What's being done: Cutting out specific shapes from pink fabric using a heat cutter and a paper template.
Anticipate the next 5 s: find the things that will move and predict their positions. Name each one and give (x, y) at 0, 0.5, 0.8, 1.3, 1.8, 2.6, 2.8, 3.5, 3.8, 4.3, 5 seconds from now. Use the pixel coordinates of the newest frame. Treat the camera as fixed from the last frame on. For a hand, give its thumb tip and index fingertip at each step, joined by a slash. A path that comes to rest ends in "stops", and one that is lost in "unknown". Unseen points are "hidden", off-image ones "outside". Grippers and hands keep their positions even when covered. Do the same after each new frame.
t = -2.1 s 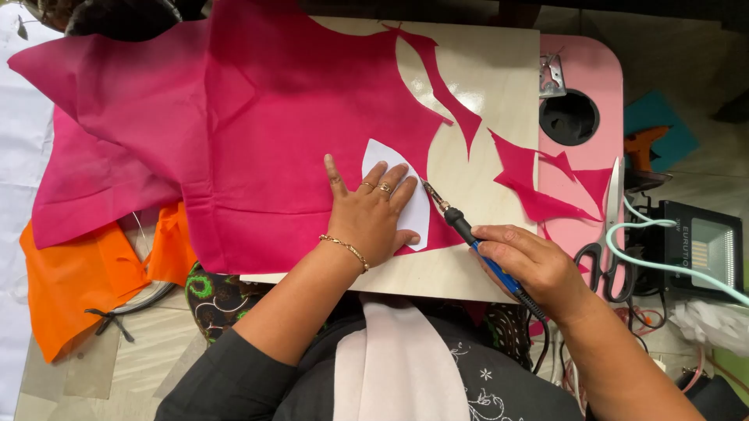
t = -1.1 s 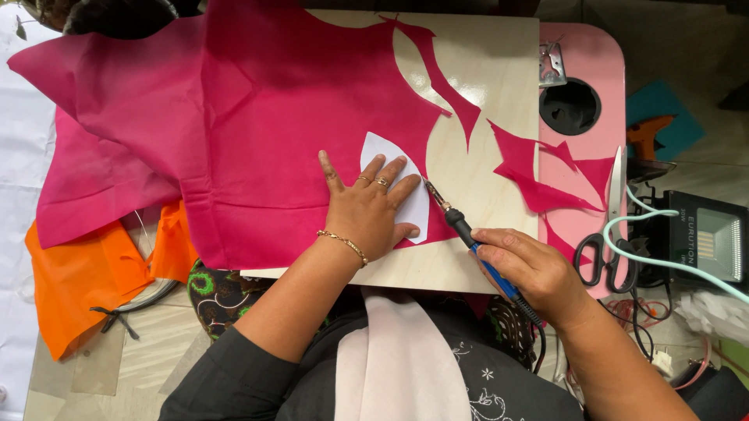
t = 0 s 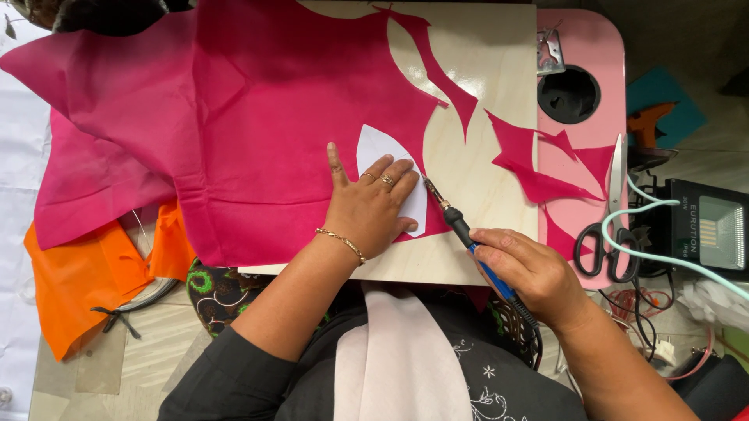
blue and black heat cutter: (472, 243) (469, 249) (469, 252) (468, 257) (467, 263) (465, 271) (465, 273) (462, 281) (461, 283) (461, 288) (469, 281)
left hand: (415, 224)/(415, 176) (417, 221)/(419, 181) (415, 221)/(421, 183) (414, 222)/(419, 184) (416, 226)/(419, 186) (415, 229)/(417, 196) stops
right hand: (474, 251)/(476, 253) (471, 256)/(475, 260) (470, 263)/(475, 263) (471, 268)/(475, 269) (472, 276)/(472, 276) (469, 287)/(470, 286) (468, 288)/(469, 287) (466, 291)/(466, 294) (465, 294)/(466, 296) (471, 305)/(468, 298) (463, 292)/(475, 301)

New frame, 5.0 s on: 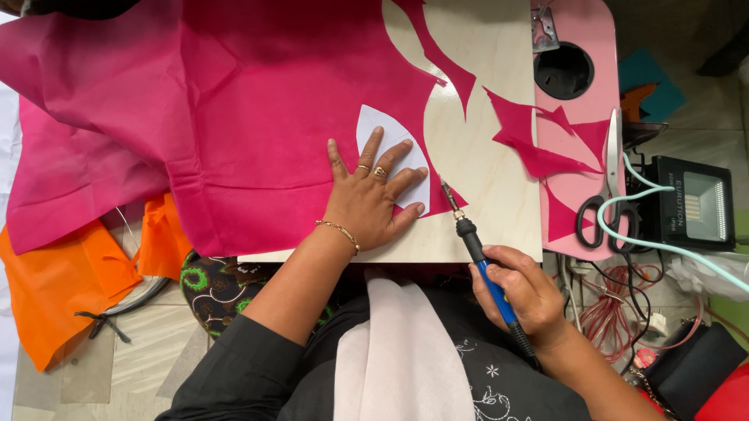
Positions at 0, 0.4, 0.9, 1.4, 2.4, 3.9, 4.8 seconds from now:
blue and black heat cutter: (477, 255) (486, 244) (489, 224) (470, 213) (463, 212) (463, 227) (464, 238)
white petal-shaped paper template: (394, 158) (394, 157) (390, 131) stops
large pink fabric sheet: (226, 109) (225, 109) (219, 95) stops
left hand: (419, 207)/(419, 175) (419, 206)/(420, 173) (421, 172)/(418, 143) stops
right hand: (472, 266)/(485, 274) (487, 251)/(498, 263) (484, 232)/(496, 241) (465, 222)/(477, 227) (459, 221)/(469, 227) (460, 237)/(470, 243) (461, 247)/(472, 254)

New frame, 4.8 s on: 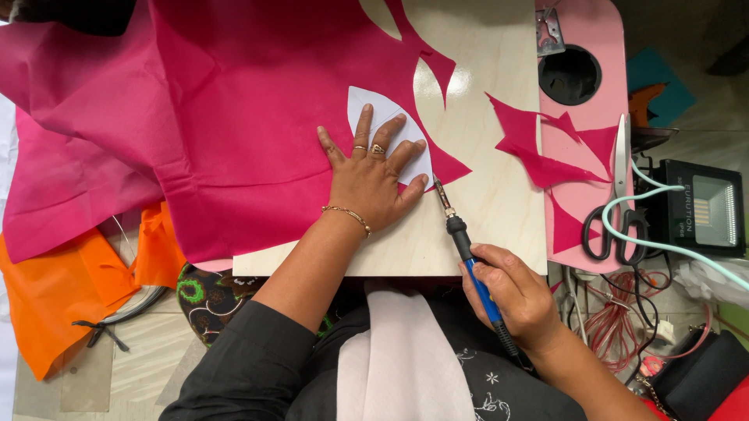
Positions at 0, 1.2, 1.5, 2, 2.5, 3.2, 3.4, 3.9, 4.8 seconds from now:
blue and black heat cutter: (466, 254) (467, 264) (467, 266) (468, 269) (468, 272) (510, 226) (501, 159) (484, 106) (542, 155)
left hand: (423, 181)/(418, 151) (425, 177)/(420, 147) (425, 177)/(420, 147) (425, 176)/(421, 148) (424, 176)/(420, 147) (422, 180)/(417, 150) (422, 180)/(417, 151) (421, 181)/(417, 149) (405, 168)/(418, 149)
right hand: (464, 264)/(474, 271) (463, 276)/(480, 284) (462, 278)/(481, 287) (463, 283)/(481, 291) (464, 286)/(480, 292) (503, 237)/(500, 239) (473, 173)/(486, 164) (441, 150)/(472, 121) (522, 158)/(531, 160)

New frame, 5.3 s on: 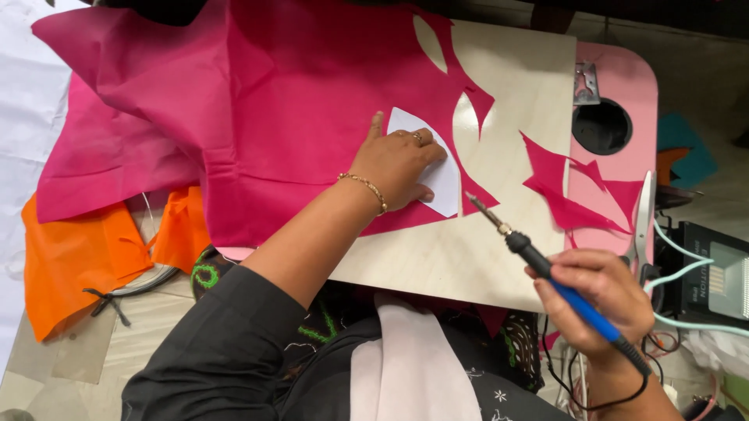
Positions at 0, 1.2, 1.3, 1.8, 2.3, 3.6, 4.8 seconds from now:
blue and black heat cutter: (544, 269) (390, 222) stops
left hand: (429, 195)/(438, 159) (405, 153)/(431, 159) stops
right hand: (538, 278)/(554, 278) (393, 237)/(390, 227) (391, 235)/(387, 225) (390, 230)/(385, 222) (392, 229)/(386, 220) (393, 231)/(388, 221) (393, 229)/(392, 222)

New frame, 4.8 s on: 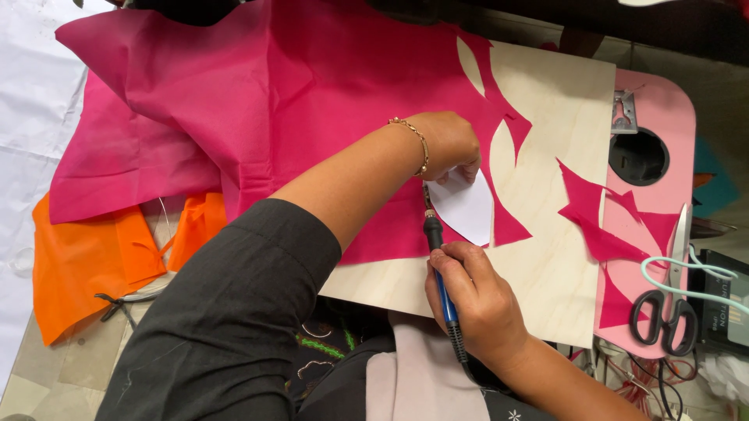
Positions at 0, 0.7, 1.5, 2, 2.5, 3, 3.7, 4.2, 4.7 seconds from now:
blue and black heat cutter: (437, 253) (446, 258) (455, 263) (458, 266) (463, 269) (469, 273) (477, 273) (481, 276) (485, 279)
left hand: (439, 173)/(459, 181) (438, 175)/(455, 183) (436, 175)/(457, 184) (433, 176)/(460, 182) (433, 179)/(458, 184) (432, 180)/(456, 184) (434, 181)/(452, 185) (434, 183)/(462, 182) (434, 190)/(461, 181)
right hand: (438, 259)/(439, 253) (448, 264)/(448, 260) (459, 272)/(459, 266) (461, 275)/(462, 269) (464, 280)/(465, 273) (470, 281)/(470, 276) (479, 283)/(482, 280) (486, 284)/(488, 283) (489, 288)/(490, 285)

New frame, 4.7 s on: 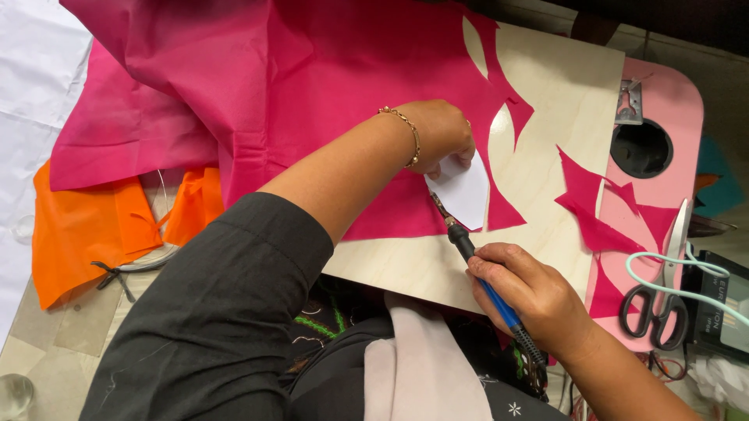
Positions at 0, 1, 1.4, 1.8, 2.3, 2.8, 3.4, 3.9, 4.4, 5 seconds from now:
blue and black heat cutter: (472, 258) (477, 264) (479, 267) (483, 270) (489, 270) (494, 272) (500, 275) (503, 275) (507, 278) (511, 280)
left hand: (430, 172)/(458, 165) (429, 173)/(450, 164) (429, 177)/(449, 166) (432, 183)/(449, 167) (442, 191)/(453, 169) (442, 191)/(453, 170) (441, 191)/(454, 169) (444, 198)/(460, 167) (445, 198)/(461, 167) (448, 203)/(465, 168)
right hand: (476, 267)/(477, 264) (479, 273)/(482, 270) (482, 277)/(485, 274) (485, 282)/(490, 278) (493, 282)/(494, 281) (500, 285)/(500, 282) (503, 286)/(508, 284) (509, 288)/(513, 287) (513, 290)/(516, 288) (516, 296)/(518, 289)

